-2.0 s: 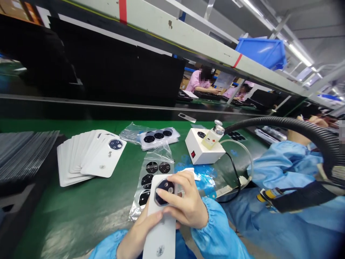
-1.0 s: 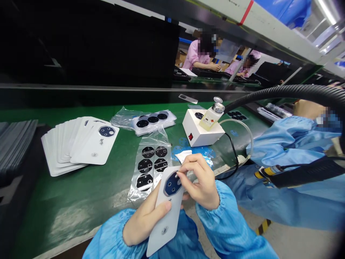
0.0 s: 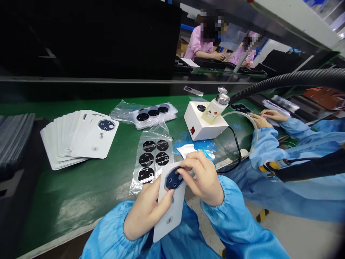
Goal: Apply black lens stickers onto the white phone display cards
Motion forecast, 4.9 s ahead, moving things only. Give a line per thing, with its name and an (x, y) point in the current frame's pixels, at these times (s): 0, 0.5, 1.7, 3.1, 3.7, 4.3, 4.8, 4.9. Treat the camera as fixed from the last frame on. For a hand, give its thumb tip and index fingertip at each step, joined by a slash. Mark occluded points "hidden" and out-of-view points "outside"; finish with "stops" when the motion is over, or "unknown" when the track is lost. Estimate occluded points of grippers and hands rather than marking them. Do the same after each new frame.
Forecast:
white phone display card: (170, 201) (168, 203) (172, 199) (254, 216) (160, 210) (158, 205) stops
blue protective film: (174, 178) (173, 181) (174, 186) hidden hidden hidden hidden hidden
left hand: (172, 189)/(178, 182) (172, 191)/(177, 184) (170, 184)/(162, 153) (263, 186)/(261, 180) (165, 184)/(153, 162) (154, 182)/(138, 155) (153, 186)/(130, 156) (153, 187)/(127, 156)
right hand: (182, 169)/(181, 167) (181, 169)/(180, 172) (181, 189)/(181, 194) (215, 152)/(219, 148) (181, 149)/(179, 146) (181, 148)/(182, 149) (182, 147)/(186, 147) (181, 148)/(185, 147)

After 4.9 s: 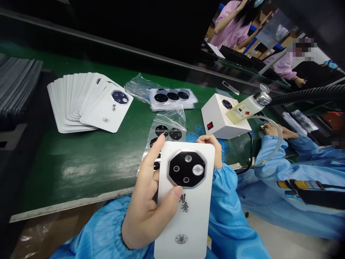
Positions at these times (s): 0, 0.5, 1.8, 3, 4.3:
white phone display card: (184, 205) (171, 177) (168, 173) (169, 171) (170, 169)
small white wiping cloth: hidden hidden (199, 148) (176, 161) (179, 162)
left hand: (178, 180)/(149, 138) (170, 159)/(147, 129) (168, 156)/(150, 129) (172, 161)/(174, 164) (173, 160)/(177, 160)
right hand: (197, 141)/(201, 141) (197, 142)/(198, 142) (199, 141)/(199, 140) (179, 163)/(175, 165) (181, 161)/(178, 164)

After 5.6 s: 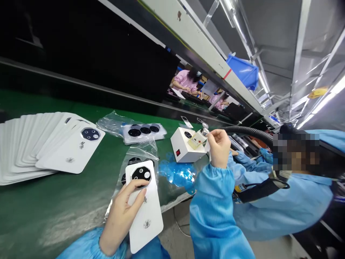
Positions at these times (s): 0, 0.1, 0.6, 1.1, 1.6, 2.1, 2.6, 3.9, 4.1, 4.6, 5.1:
white phone display card: (144, 205) (145, 205) (144, 205) (145, 205) (146, 210) (140, 206) (135, 206) (133, 219) (128, 232) (125, 227) (128, 220)
small white wiping cloth: (207, 145) (211, 137) (208, 135) (206, 132) (204, 130) (145, 189) (142, 189) (142, 192) (149, 202) (142, 207) (140, 205)
left hand: (145, 188)/(148, 185) (146, 189)/(149, 185) (145, 190)/(148, 184) (143, 189)/(146, 178) (142, 186)/(126, 164) (141, 194)/(111, 166) (141, 196)/(113, 166) (136, 203)/(118, 166) (132, 211)/(112, 167) (129, 220)/(100, 177) (132, 218)/(105, 180)
right hand: (209, 134)/(210, 135) (212, 130)/(212, 129) (206, 127)/(208, 126) unknown

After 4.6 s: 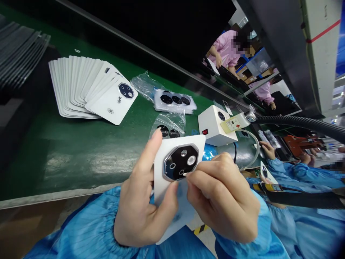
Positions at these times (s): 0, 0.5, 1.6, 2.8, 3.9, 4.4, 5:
white phone display card: (177, 189) (177, 182) (184, 205) (185, 183) (185, 185) (196, 217) (192, 203)
small white wiping cloth: (187, 174) (182, 172) (214, 195) (187, 172) (189, 170) (194, 176) (200, 186)
left hand: (173, 182)/(156, 130) (172, 180)/(161, 135) (178, 186)/(157, 133) (184, 187)/(183, 141) (184, 188)/(187, 142) (186, 200)/(180, 142) (186, 190)/(184, 143)
right hand: (191, 183)/(186, 181) (186, 180)/(182, 176) (211, 197)/(217, 205) (194, 175)/(190, 178) (194, 184)/(192, 177) unknown

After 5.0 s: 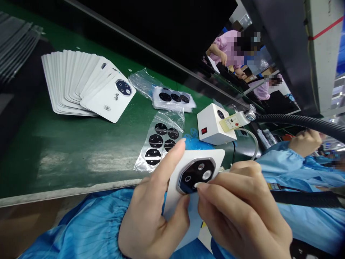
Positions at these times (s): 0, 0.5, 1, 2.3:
white phone display card: (189, 203) (186, 180) (194, 156) (198, 207)
small white wiping cloth: (197, 186) (188, 172) hidden (224, 184)
left hand: (183, 190)/(181, 141) (180, 188)/(187, 143) (184, 183)/(192, 149) (196, 193)/(182, 139)
right hand: (201, 186)/(205, 192) (194, 181)/(187, 180) (192, 176)/(188, 179) (225, 182)/(227, 191)

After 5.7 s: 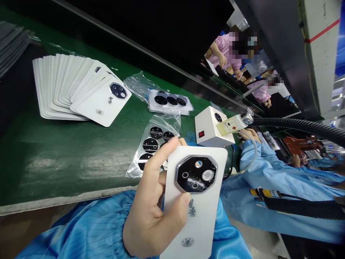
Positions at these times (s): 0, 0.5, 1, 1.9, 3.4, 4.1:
white phone display card: (193, 207) (192, 210) (184, 200) (174, 191) (175, 195) (179, 202)
round black lens sticker: hidden hidden (231, 158) (185, 164) (187, 168) (190, 173)
left hand: (189, 189)/(174, 141) (188, 189)/(174, 141) (182, 181)/(172, 137) (170, 161)/(170, 134) (174, 165)/(176, 139) (175, 169)/(178, 139)

